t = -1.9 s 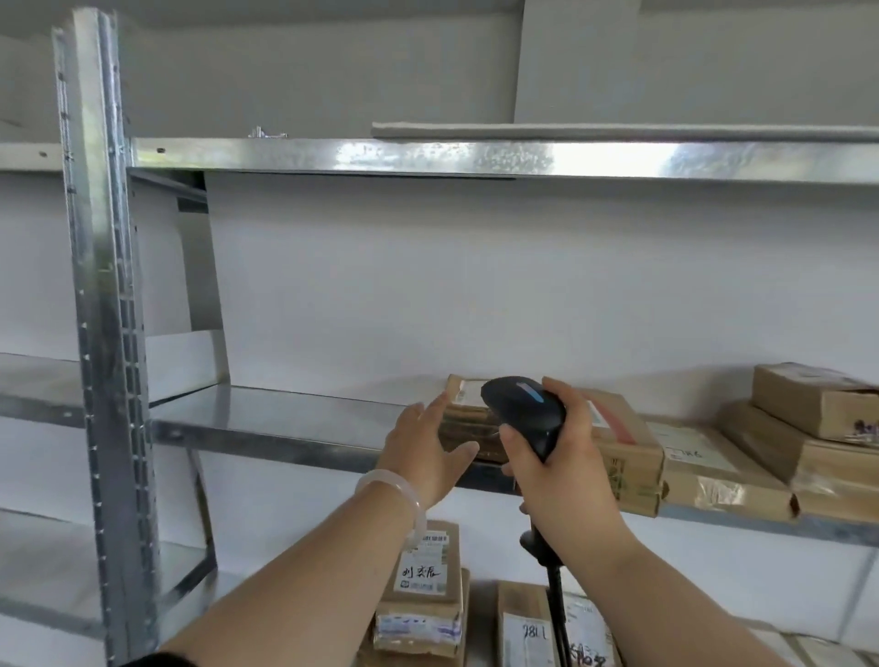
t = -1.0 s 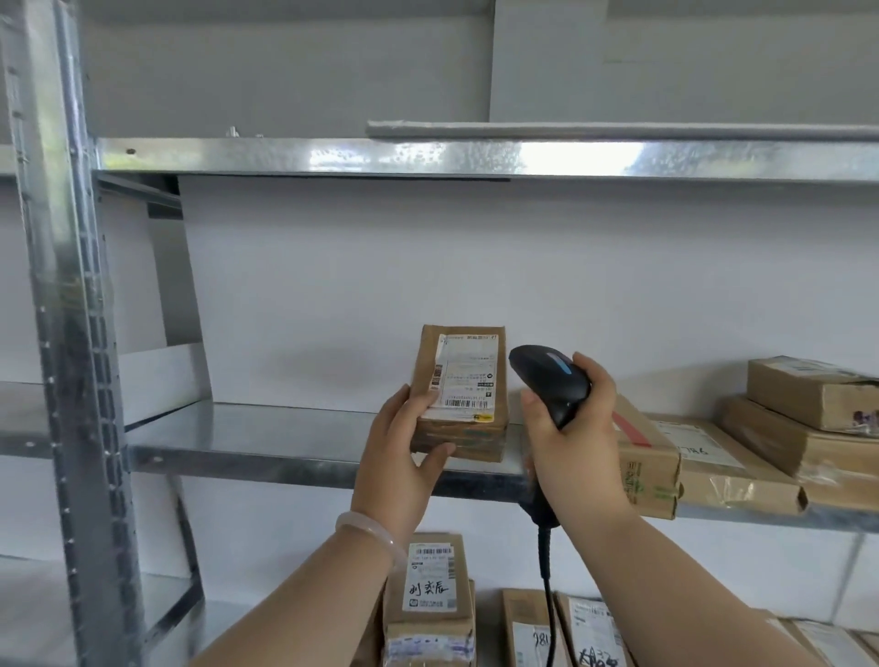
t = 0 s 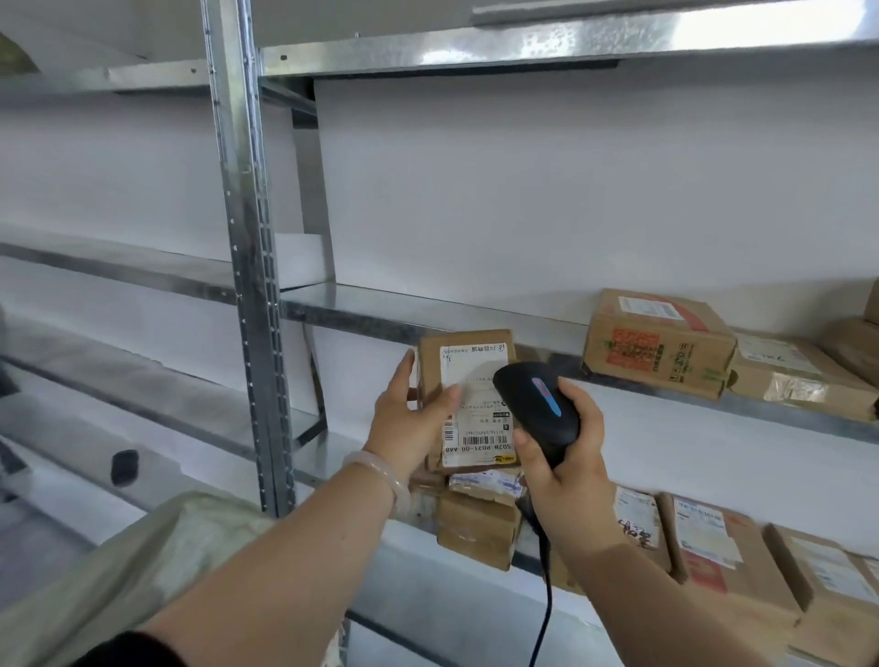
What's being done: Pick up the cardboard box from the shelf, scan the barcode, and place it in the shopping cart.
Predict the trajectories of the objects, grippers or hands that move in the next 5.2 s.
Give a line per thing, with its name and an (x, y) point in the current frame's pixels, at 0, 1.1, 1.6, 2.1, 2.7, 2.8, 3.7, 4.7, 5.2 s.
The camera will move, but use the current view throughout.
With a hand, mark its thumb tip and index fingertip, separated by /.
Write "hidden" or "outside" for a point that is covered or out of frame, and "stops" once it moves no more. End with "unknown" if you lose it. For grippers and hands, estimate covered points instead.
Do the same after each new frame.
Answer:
black handheld barcode scanner: (540, 410) (185, 576) (108, 625) outside outside outside (324, 520) (772, 302) (749, 314)
cardboard box with yellow-marked white label: (470, 399) (114, 532) (43, 582) outside outside outside hidden hidden hidden
left hand: (458, 382)/(422, 342) (75, 498)/(36, 490) outside outside outside outside (295, 501)/(286, 446) (643, 314)/(612, 282) (640, 316)/(611, 288)
right hand: (517, 435)/(556, 384) (170, 615)/(174, 542) (85, 665)/(99, 601) outside/(31, 642) outside outside (304, 545)/(332, 491) (740, 307)/(797, 275) (730, 311)/(777, 284)

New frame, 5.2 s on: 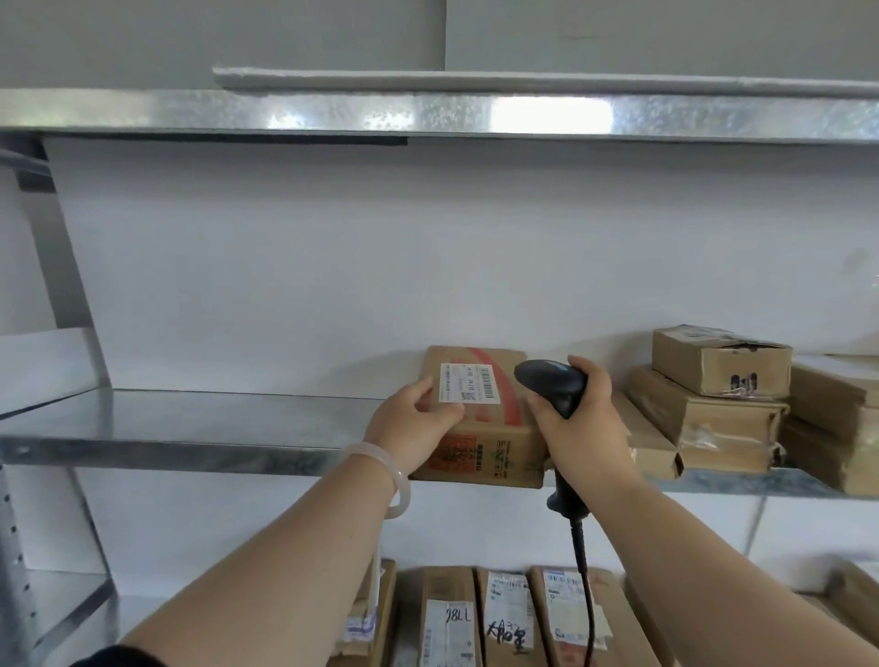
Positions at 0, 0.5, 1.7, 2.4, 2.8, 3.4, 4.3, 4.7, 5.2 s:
black handheld barcode scanner: (556, 389) (505, 389) (236, 534) outside outside outside outside outside (306, 656)
cardboard box with red stripe: (479, 415) (405, 371) (90, 526) outside outside hidden hidden hidden hidden
left hand: (459, 402)/(431, 370) (387, 424)/(355, 351) (80, 545)/(67, 478) outside outside unknown
right hand: (539, 389)/(574, 355) (483, 412)/(521, 358) (212, 580)/(244, 502) outside outside outside outside outside outside/(310, 624)

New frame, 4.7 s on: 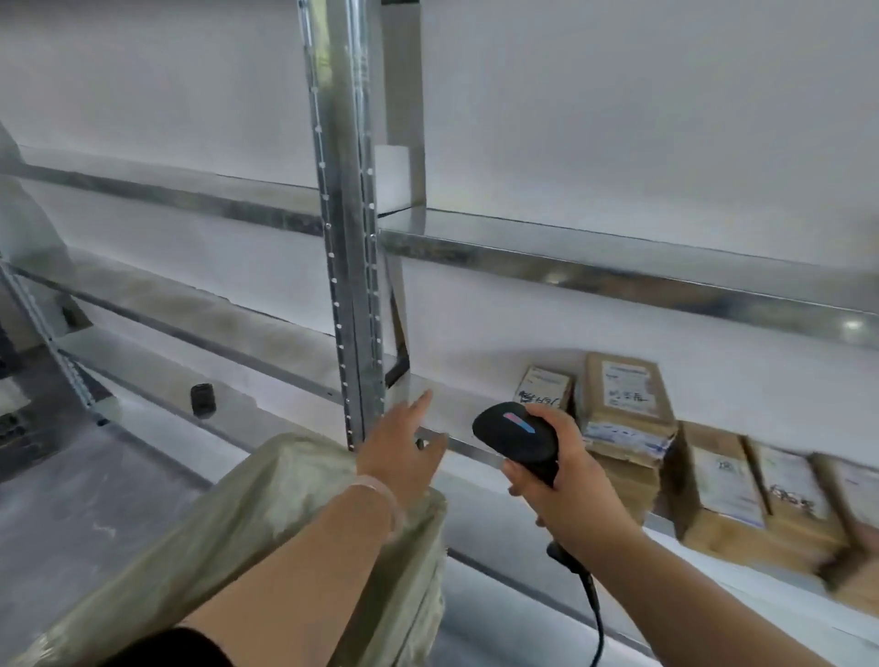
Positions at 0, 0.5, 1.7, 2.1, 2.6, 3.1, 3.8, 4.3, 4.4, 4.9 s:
black handheld barcode scanner: (521, 439) (713, 445) (726, 398) (696, 396) (589, 418) (570, 422) (529, 433) (340, 524) (309, 541) (254, 562)
cardboard box with handwritten name and white-blue tape: (628, 403) (628, 403) (633, 393) (588, 384) (475, 410) (450, 413) (418, 424) (226, 583) (190, 625) outside
left hand: (444, 429)/(427, 385) (624, 425)/(613, 382) (642, 411)/(622, 363) (596, 410)/(581, 357) (486, 445)/(465, 393) (464, 453)/(441, 399) (432, 462)/(407, 411) (222, 609)/(168, 581) (182, 649)/(125, 626) outside
right hand: (503, 464)/(525, 414) (683, 467)/(725, 423) (703, 412)/(738, 379) (669, 423)/(714, 376) (560, 443)/(601, 393) (541, 443)/(581, 396) (501, 457)/(530, 406) (322, 554)/(333, 494) (293, 574)/(301, 513) (244, 599)/(246, 540)

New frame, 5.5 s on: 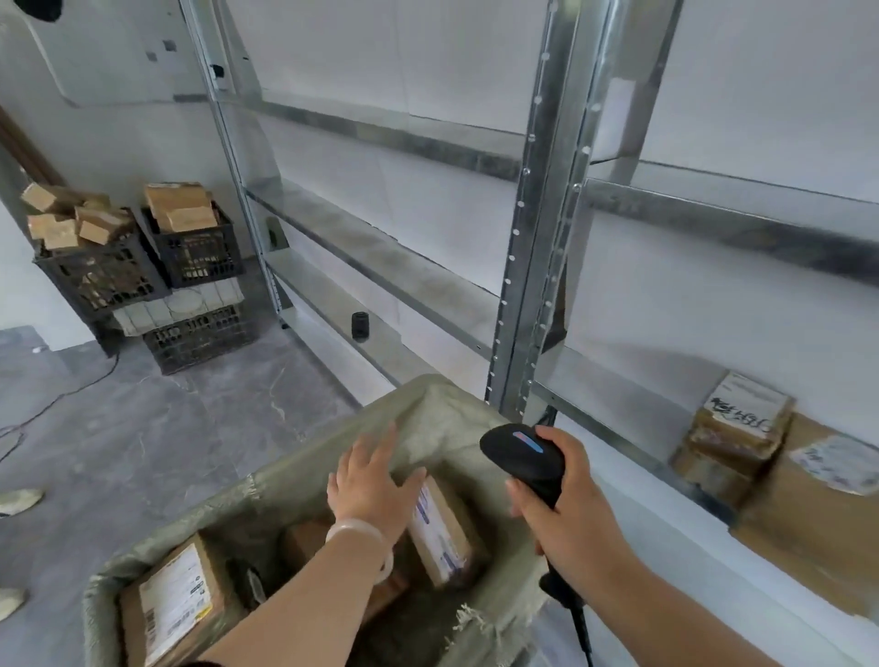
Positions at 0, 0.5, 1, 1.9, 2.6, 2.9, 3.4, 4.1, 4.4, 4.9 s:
black handheld barcode scanner: (526, 461) (843, 515) outside outside outside outside outside outside outside (728, 503)
small cardboard box with handwritten digits: (742, 417) (742, 417) (742, 417) (758, 410) outside outside outside outside outside (644, 479)
left hand: (420, 459)/(388, 415) (715, 465)/(680, 393) (813, 464)/(770, 402) (753, 416)/(732, 378) outside/(850, 393) outside outside outside/(839, 407) (830, 488)/(822, 415) (594, 480)/(561, 424)
right hand: (506, 484)/(529, 433) (792, 522)/(875, 485) outside (856, 462)/outside outside outside outside outside outside (700, 537)/(732, 472)

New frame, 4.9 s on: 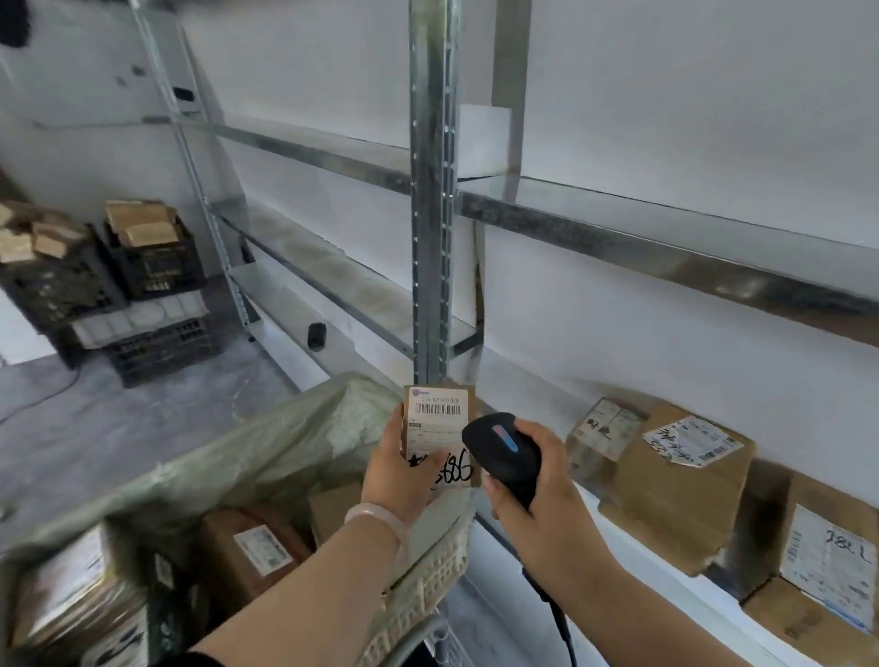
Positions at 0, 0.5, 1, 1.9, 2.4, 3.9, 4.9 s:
black handheld barcode scanner: (505, 452) (301, 475) (333, 473) (687, 501) (681, 451) (603, 409) (348, 479)
small cardboard box with handwritten digits: (439, 435) (229, 536) (233, 632) stops
small narrow box covered by white label: (602, 437) (602, 437) (602, 437) (602, 437) (609, 428) (543, 392) (285, 496)
left hand: (437, 450)/(413, 401) (226, 548)/(189, 504) (292, 485)/(270, 437) (607, 468)/(592, 421) (605, 442)/(585, 409) (535, 432)/(520, 376) (273, 539)/(259, 485)
right hand: (484, 483)/(508, 426) (290, 505)/(298, 449) (318, 500)/(331, 447) (656, 514)/(707, 477) (654, 464)/(695, 431) (571, 418)/(619, 392) (329, 494)/(347, 451)

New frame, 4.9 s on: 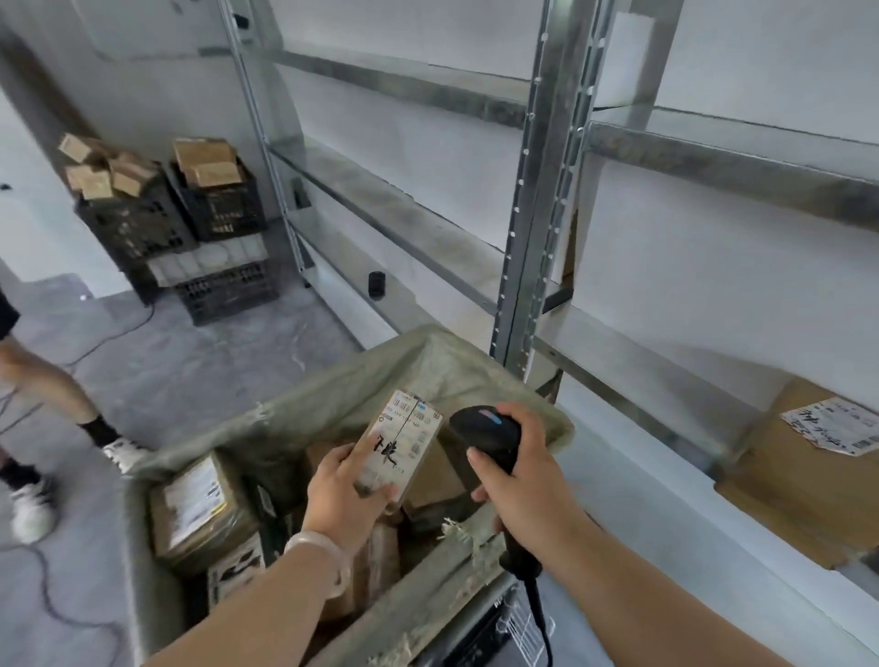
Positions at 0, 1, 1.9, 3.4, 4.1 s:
black handheld barcode scanner: (489, 439) (664, 454) outside (814, 439) (587, 418)
cardboard box with slanted label: (810, 468) (810, 468) (800, 468) (629, 407) (448, 419)
left hand: (390, 485)/(372, 432) (602, 444)/(582, 384) (846, 464)/(806, 414) (636, 427)/(618, 364) (453, 435)/(422, 381)
right hand: (469, 452)/(488, 410) (631, 473)/(674, 429) outside (778, 462)/(821, 415) (567, 448)/(582, 394)

